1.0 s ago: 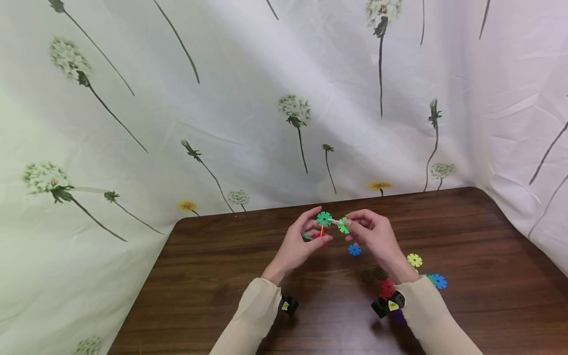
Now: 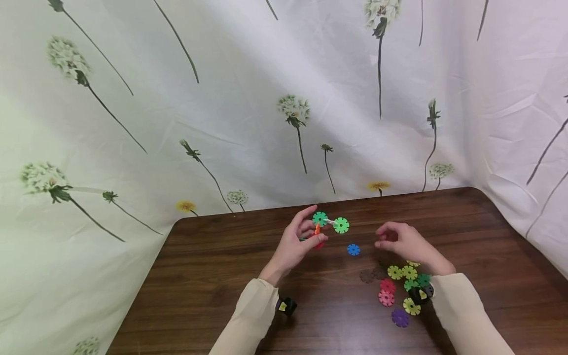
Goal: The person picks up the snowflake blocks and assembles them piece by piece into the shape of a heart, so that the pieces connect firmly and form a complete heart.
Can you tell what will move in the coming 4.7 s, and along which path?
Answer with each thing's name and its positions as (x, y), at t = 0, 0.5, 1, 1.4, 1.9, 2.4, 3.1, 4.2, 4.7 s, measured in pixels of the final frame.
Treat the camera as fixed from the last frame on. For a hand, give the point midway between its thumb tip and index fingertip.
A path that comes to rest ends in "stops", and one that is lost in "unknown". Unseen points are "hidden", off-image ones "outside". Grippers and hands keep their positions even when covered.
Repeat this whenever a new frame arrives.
multicolored snowflake block chain: (318, 230) (317, 229) (317, 229) (316, 228) (317, 228) (317, 232) (317, 239) (315, 245) (316, 245)
light green snowflake block: (341, 226) (339, 222) (339, 221) (338, 220) (339, 221) (338, 220) (334, 223) (328, 221) (329, 222)
brown snowflake block: hidden (383, 259) (383, 257) (364, 236) (350, 228) (347, 227) (345, 228) (339, 226) (339, 226)
left hand: (310, 220) (312, 224) (312, 224) (310, 220) (310, 220) (315, 225) (318, 231) (312, 219) (314, 218)
right hand: (364, 240) (370, 259) (372, 260) (350, 238) (337, 230) (335, 231) (332, 231) (329, 230) (327, 230)

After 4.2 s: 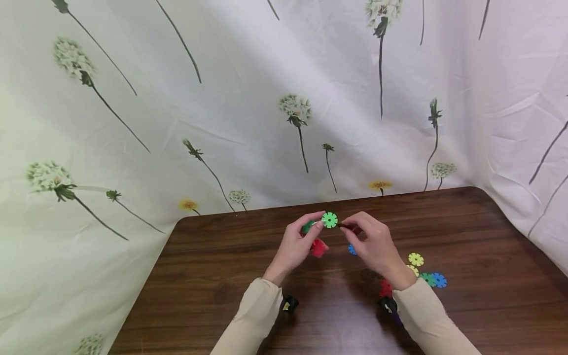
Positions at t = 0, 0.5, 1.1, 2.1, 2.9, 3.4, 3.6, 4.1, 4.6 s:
yellow snowflake block: (416, 259) (416, 259) (416, 259) (416, 259) (416, 259) (415, 256) (414, 254) (393, 240) (364, 225)
right hand: (331, 229) (328, 229) (327, 226) (362, 215) (396, 248) (400, 255) (401, 256) (380, 238) (352, 220)

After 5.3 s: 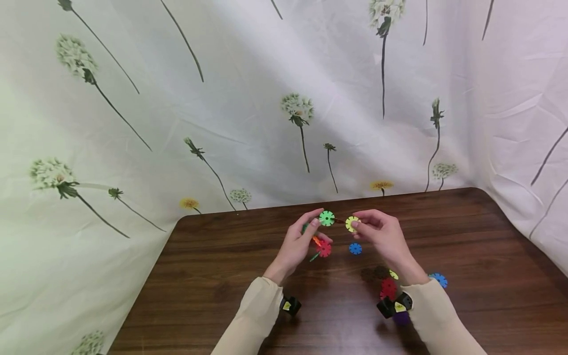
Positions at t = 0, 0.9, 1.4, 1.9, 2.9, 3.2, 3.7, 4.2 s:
brown snowflake block: (338, 221) (338, 220) (337, 220) (333, 217) (332, 218) (332, 219) (330, 218) (327, 217)
yellow snowflake block: (352, 224) (349, 223) (348, 222) (344, 218) (342, 219) (343, 220) (340, 220) (338, 217)
blue snowflake block: (356, 248) (356, 248) (356, 248) (356, 248) (356, 248) (355, 248) (359, 238) (362, 222)
right hand: (341, 220) (339, 218) (337, 216) (352, 214) (343, 248) (344, 250) (347, 237) (350, 221)

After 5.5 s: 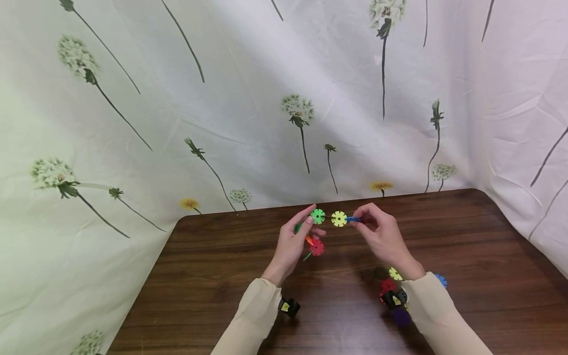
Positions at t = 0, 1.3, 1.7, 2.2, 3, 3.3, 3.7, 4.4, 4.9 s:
brown snowflake block: (368, 276) (368, 276) (368, 276) (368, 276) (368, 276) (366, 273) (362, 253) (364, 227) (360, 222)
right hand: (341, 221) (338, 219) (348, 217) (356, 255) (354, 275) (352, 271) (347, 254) (350, 221) (349, 217)

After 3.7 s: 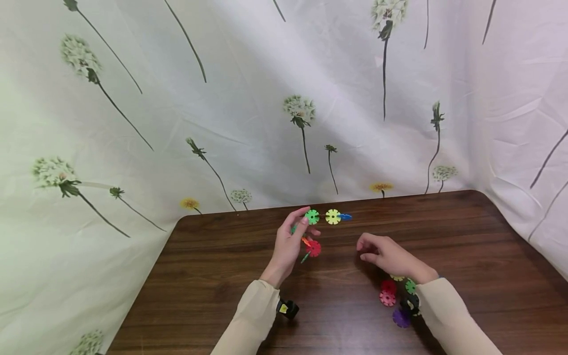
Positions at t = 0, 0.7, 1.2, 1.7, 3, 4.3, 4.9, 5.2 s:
brown snowflake block: (362, 253) (365, 227) (361, 222) (357, 221) (352, 219) (350, 213) stops
right hand: (348, 254) (351, 221) (349, 217) (346, 218) (340, 217) (362, 256) (367, 272) (366, 270)

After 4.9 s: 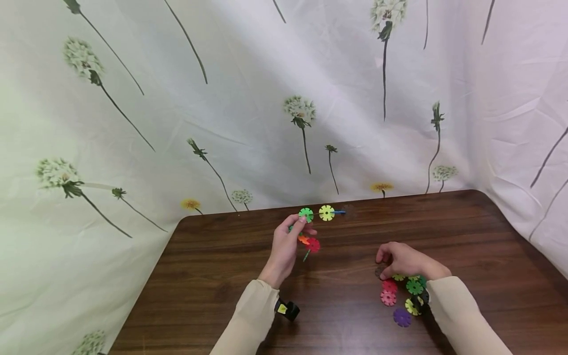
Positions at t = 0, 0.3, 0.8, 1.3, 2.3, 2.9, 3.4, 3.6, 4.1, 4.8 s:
brown snowflake block: (381, 272) (379, 269) (378, 268) (376, 263) (368, 219) (365, 217) (361, 221) stops
right hand: (367, 271) (367, 269) (366, 268) (363, 263) (358, 220) (355, 219) (352, 222) stops

